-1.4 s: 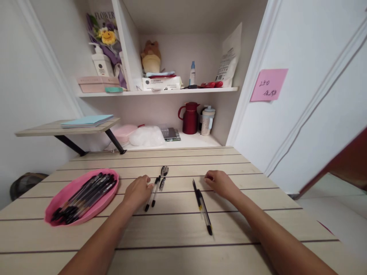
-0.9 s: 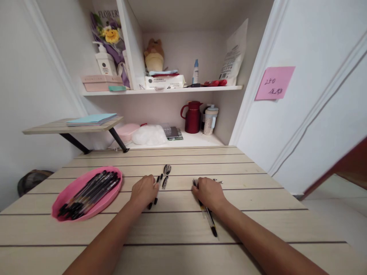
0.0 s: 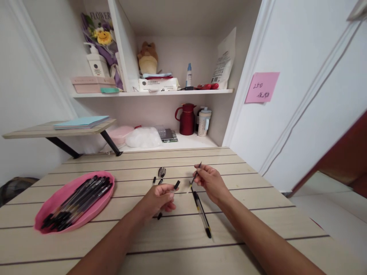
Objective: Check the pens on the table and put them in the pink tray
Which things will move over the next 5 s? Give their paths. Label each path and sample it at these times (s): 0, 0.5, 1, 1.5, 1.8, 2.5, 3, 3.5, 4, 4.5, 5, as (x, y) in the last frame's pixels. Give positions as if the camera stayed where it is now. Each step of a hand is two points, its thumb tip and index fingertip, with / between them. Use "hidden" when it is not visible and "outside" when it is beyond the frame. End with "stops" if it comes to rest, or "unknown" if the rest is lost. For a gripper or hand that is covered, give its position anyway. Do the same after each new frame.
clear pen barrel with black grip: (169, 194) (171, 195) (172, 196) (172, 195) (173, 196) (173, 194) (171, 189) (171, 187) (170, 184) (168, 180) (167, 180)
thin black ink refill: (196, 175) (198, 170) (199, 170) (202, 169) (201, 171) (192, 178) hidden hidden hidden hidden hidden
small silver pen tip: hidden hidden hidden hidden hidden hidden hidden hidden (185, 153) (176, 159) (174, 164)
left hand: (175, 196)/(177, 189) (179, 197)/(180, 190) (178, 198)/(177, 191) (179, 198)/(177, 190) (179, 199)/(177, 191) (180, 196)/(178, 190) (175, 189)/(172, 184) (176, 189)/(175, 184) (172, 187)/(177, 181) (168, 183)/(173, 178) (169, 184)/(173, 178)
right hand: (197, 169)/(197, 168) (202, 164)/(202, 164) (204, 165)/(202, 166) (208, 164)/(207, 165) (208, 165)/(207, 166) (197, 173)/(198, 174) (211, 170)/(212, 174) (206, 173)/(207, 175) (187, 154)/(187, 151) (177, 160)/(175, 155) (174, 166)/(171, 156)

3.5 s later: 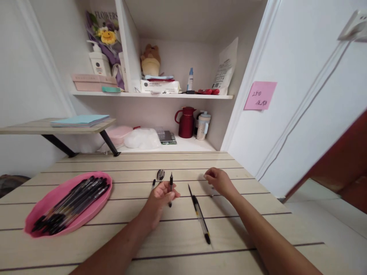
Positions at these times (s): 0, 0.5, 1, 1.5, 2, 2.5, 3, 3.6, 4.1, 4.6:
clear pen barrel with black grip: (171, 191) (170, 187) (167, 183) (167, 183) (166, 183) (165, 182) (164, 183) (161, 183) (141, 175) (149, 178)
clear and black pen cap: hidden hidden hidden hidden hidden hidden hidden hidden (156, 190) (168, 172)
small silver pen tip: hidden (186, 157) (177, 163) (175, 168) (172, 169) (172, 168) (171, 169) (169, 171) (142, 158) (155, 164)
left hand: (175, 193)/(175, 188) (172, 191)/(177, 185) (168, 187)/(172, 181) (168, 187)/(172, 181) (167, 187)/(171, 181) (166, 186)/(170, 180) (165, 187)/(169, 180) (162, 186)/(167, 180) (145, 176)/(147, 172) (151, 180)/(155, 175)
right hand: (205, 177)/(205, 179) (188, 158)/(188, 155) (178, 163)/(175, 159) (175, 170)/(172, 159) (172, 168)/(172, 169) (171, 170)/(172, 169) (170, 170)/(169, 168) (169, 172)/(171, 172) (161, 184)/(159, 185) (169, 177)/(167, 178)

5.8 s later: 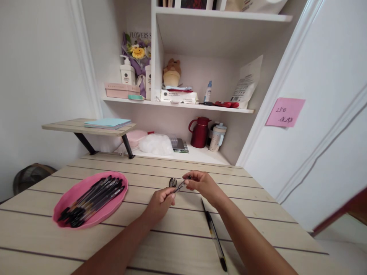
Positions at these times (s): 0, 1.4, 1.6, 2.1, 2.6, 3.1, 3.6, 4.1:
clear pen barrel with black grip: (174, 192) (109, 178) (104, 184) (108, 194) hidden hidden hidden hidden
clear pen barrel with black grip: (161, 207) (161, 207) (161, 207) (163, 205) (171, 205) (176, 207) (176, 205) (177, 209)
thin black ink refill: (207, 216) (207, 216) (207, 216) (207, 216) (207, 216) (207, 216) (207, 216) (205, 206)
clear and black pen cap: (186, 180) (118, 171) (112, 177) (110, 181) hidden hidden hidden hidden
left hand: (175, 195)/(180, 191) (105, 183)/(108, 184) (100, 188)/(99, 190) (165, 199)/(162, 196) (174, 199)/(172, 203) (180, 200)/(181, 195) (179, 199)/(181, 192) (181, 201)/(185, 197)
right hand: (186, 183)/(183, 179) (200, 169)/(196, 171) (199, 170)/(198, 171) (208, 167)/(206, 168) (208, 167)/(207, 169) (228, 195)/(227, 196) (214, 197)/(216, 200) (205, 194)/(206, 199)

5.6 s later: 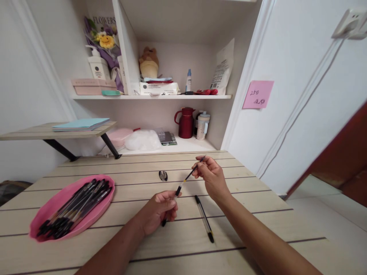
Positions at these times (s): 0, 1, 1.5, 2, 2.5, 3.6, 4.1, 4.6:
clear pen barrel with black grip: (171, 206) (167, 194) (163, 188) (166, 192) (165, 193) stops
small silver pen tip: (215, 188) (215, 188) (198, 178) (177, 166) (170, 173) (170, 174) (171, 175) (171, 178)
left hand: (176, 202)/(180, 194) (171, 192)/(175, 185) (164, 185)/(166, 179) (170, 190)/(174, 184) stops
right hand: (200, 163)/(198, 159) (204, 168)/(203, 169) (216, 186)/(213, 187) (178, 168)/(178, 166) (171, 174)/(169, 168) (171, 174)/(171, 175) (172, 174)/(171, 173) (171, 176)/(173, 176)

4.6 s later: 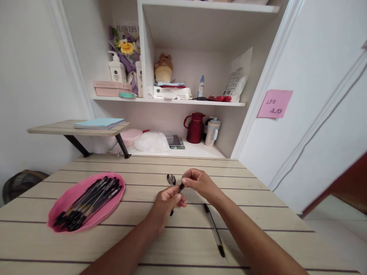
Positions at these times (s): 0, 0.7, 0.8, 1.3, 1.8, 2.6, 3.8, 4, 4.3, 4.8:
clear pen barrel with black grip: (176, 199) (176, 200) (176, 200) (176, 200) (176, 200) (176, 203) (159, 190) (163, 194) (158, 193) (158, 193)
thin black ink refill: (216, 230) (216, 230) (216, 230) (216, 230) (216, 230) (216, 230) (216, 230) (217, 234) (212, 232) (212, 237)
small silver pen tip: (183, 182) (183, 183) (183, 181) (183, 181) (183, 182) (185, 184) (159, 167) (162, 171) (157, 171) (159, 172)
left hand: (183, 195)/(184, 188) (183, 196)/(185, 189) (183, 196)/(184, 189) (183, 196)/(184, 189) (182, 197)/(184, 190) (183, 198)/(185, 198) (162, 187)/(162, 179) (165, 190)/(166, 183) (161, 189)/(162, 182) (161, 188)/(164, 184)
right hand: (183, 181)/(185, 180) (183, 183)/(183, 181) (183, 183)/(183, 182) (183, 181)/(184, 180) (183, 182)/(184, 182) (183, 182)/(186, 185) (218, 204)/(217, 207) (211, 217)/(211, 213) (203, 211)/(203, 206) (167, 170)/(167, 167)

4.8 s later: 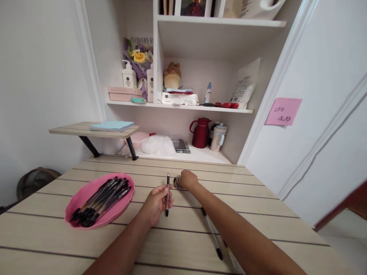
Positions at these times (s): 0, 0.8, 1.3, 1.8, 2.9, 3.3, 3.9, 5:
clear pen barrel with black grip: (167, 196) (179, 202) (180, 202) (179, 199) (178, 208) (179, 210) (180, 206) hidden
clear and black pen cap: (178, 182) (198, 181) (194, 187) (190, 186) (189, 189) (189, 190) (189, 186) hidden
small silver pen tip: (169, 174) (190, 188) hidden hidden hidden hidden hidden hidden
left hand: (170, 190)/(172, 187) (182, 201)/(185, 199) (183, 203)/(186, 201) (182, 202)/(186, 202) (181, 198)/(188, 200) (182, 201)/(189, 203) (185, 200)/(187, 202) (168, 207)/(171, 206)
right hand: (175, 173)/(175, 170) (201, 182)/(198, 177) (192, 191)/(190, 184) (191, 184)/(189, 182) (190, 186)/(186, 185) (191, 187)/(186, 185) (190, 185)/(186, 181) (226, 213)/(231, 221)

